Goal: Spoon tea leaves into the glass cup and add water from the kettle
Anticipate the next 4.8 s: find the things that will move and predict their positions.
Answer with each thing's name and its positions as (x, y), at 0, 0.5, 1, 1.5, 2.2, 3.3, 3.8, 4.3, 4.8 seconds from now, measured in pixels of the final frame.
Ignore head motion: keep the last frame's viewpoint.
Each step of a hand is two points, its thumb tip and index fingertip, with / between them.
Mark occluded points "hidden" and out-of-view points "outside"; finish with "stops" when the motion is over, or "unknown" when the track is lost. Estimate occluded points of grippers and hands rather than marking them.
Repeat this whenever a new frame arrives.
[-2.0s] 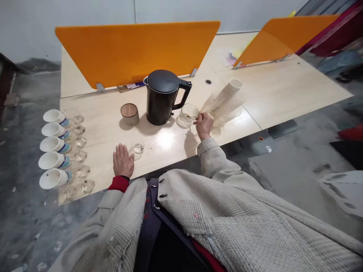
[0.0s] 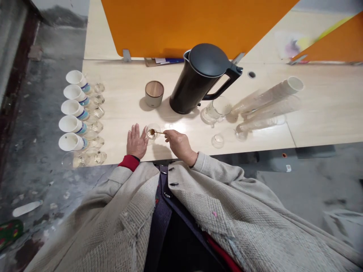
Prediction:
long gold spoon: (161, 133) (159, 133) (160, 133) (162, 131) (159, 133) (224, 106) (220, 113) stops
right hand: (168, 137)/(161, 135) (167, 132)/(163, 133) (172, 137)/(161, 135) (171, 137)/(161, 134) (168, 137)/(159, 135) (248, 114)/(240, 113) (227, 112)/(226, 108) (177, 137)/(174, 136) (169, 134)/(167, 136)

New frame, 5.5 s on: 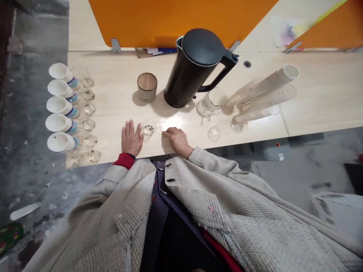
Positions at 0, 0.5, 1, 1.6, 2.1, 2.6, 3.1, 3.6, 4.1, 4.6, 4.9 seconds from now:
right hand: (168, 135)/(164, 136) (169, 136)/(164, 137) (168, 131)/(165, 132) (149, 123)/(151, 127) (148, 125)/(149, 127) (168, 119)/(161, 112) (157, 133)/(161, 119) stops

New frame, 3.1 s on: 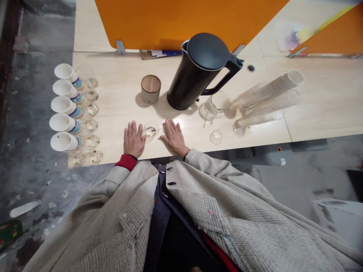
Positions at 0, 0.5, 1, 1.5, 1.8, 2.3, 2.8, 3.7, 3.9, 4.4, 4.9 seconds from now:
right hand: (159, 135)/(163, 121) (159, 136)/(164, 121) (161, 134)/(164, 121) (160, 135)/(164, 122) (160, 135)/(164, 122) (160, 135)/(164, 122) (160, 134)/(163, 121) (160, 134)/(163, 121) (160, 134)/(164, 122) (157, 137)/(162, 121) (144, 135)/(149, 121)

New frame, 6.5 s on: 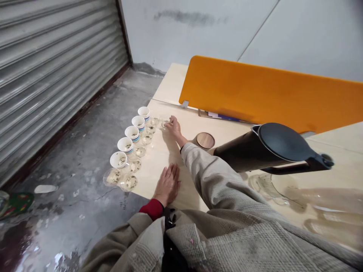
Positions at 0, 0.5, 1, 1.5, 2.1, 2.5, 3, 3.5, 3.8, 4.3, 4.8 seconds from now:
small clear glass cup: (271, 224) (271, 224) (271, 224) (277, 226) (201, 181) (190, 174) (194, 176) stops
ceramic tea canister: (203, 144) (203, 144) (203, 144) (203, 144) (203, 144) (203, 144) (203, 144) (202, 144) (224, 176) (193, 200) (187, 198)
round wooden lid: (205, 140) (205, 140) (205, 140) (205, 140) (205, 140) (205, 140) (205, 140) (204, 140) (226, 173) (196, 201) (193, 202)
left hand: (178, 181)/(179, 168) (179, 180)/(179, 168) (180, 177)/(178, 164) (182, 176)/(180, 162) (180, 178)/(178, 165) (180, 178)/(179, 165) (180, 178)/(178, 165) (180, 179)/(179, 166) (180, 179)/(179, 166) (177, 177)/(179, 166) (187, 211)/(186, 183)
right hand: (163, 122)/(168, 116) (164, 127)/(173, 120) (206, 196)/(203, 192) (295, 232)/(296, 227) (210, 185)/(206, 186) (193, 179)/(190, 179) (210, 150)/(214, 138) (197, 145)/(206, 133) (212, 175)/(229, 161) (183, 205)/(194, 183) (180, 204)/(192, 181)

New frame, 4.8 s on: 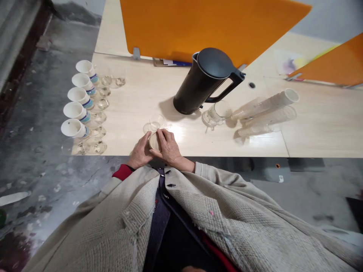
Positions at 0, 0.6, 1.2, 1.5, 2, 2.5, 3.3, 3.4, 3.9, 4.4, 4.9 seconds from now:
long gold spoon: (221, 116) (221, 116) (221, 116) (221, 116) (222, 114) (211, 123) (164, 144) (164, 144) (167, 137) (174, 125) (165, 121)
round wooden lid: (155, 141) (180, 138) (191, 138) stops
right hand: (148, 149)/(155, 129) (169, 145)/(178, 125) (185, 139)/(195, 128) (224, 122)/(233, 118) (227, 110)/(223, 112) (230, 131)/(222, 129) (166, 146)/(163, 147) (166, 146)/(162, 148) (176, 135)/(173, 138) (190, 124)/(187, 126) (168, 126)/(164, 127)

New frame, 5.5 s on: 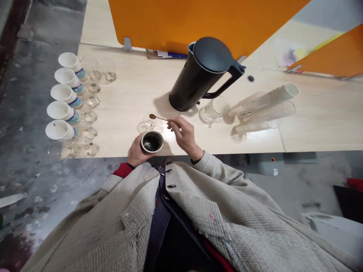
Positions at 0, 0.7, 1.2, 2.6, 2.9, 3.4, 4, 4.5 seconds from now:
long gold spoon: (162, 119) (227, 109) (218, 111) stops
ceramic tea canister: (151, 143) (149, 142) (151, 143) (150, 144) (164, 140) (156, 93) (150, 95) (150, 95)
round wooden lid: (188, 136) (188, 136) (188, 136) (149, 143) (165, 137) (156, 87) (150, 88) (150, 88)
left hand: (157, 154)/(145, 133) (156, 152)/(144, 132) (156, 154)/(145, 133) (156, 152)/(145, 134) (150, 151)/(145, 134) (142, 142)/(141, 134) stops
right hand: (169, 122)/(165, 122) (232, 108)/(231, 112) (221, 128)/(227, 125) (143, 156)/(143, 134) (156, 149)/(158, 125) (150, 97)/(152, 75) (156, 97)/(159, 79) (229, 70)/(239, 63)

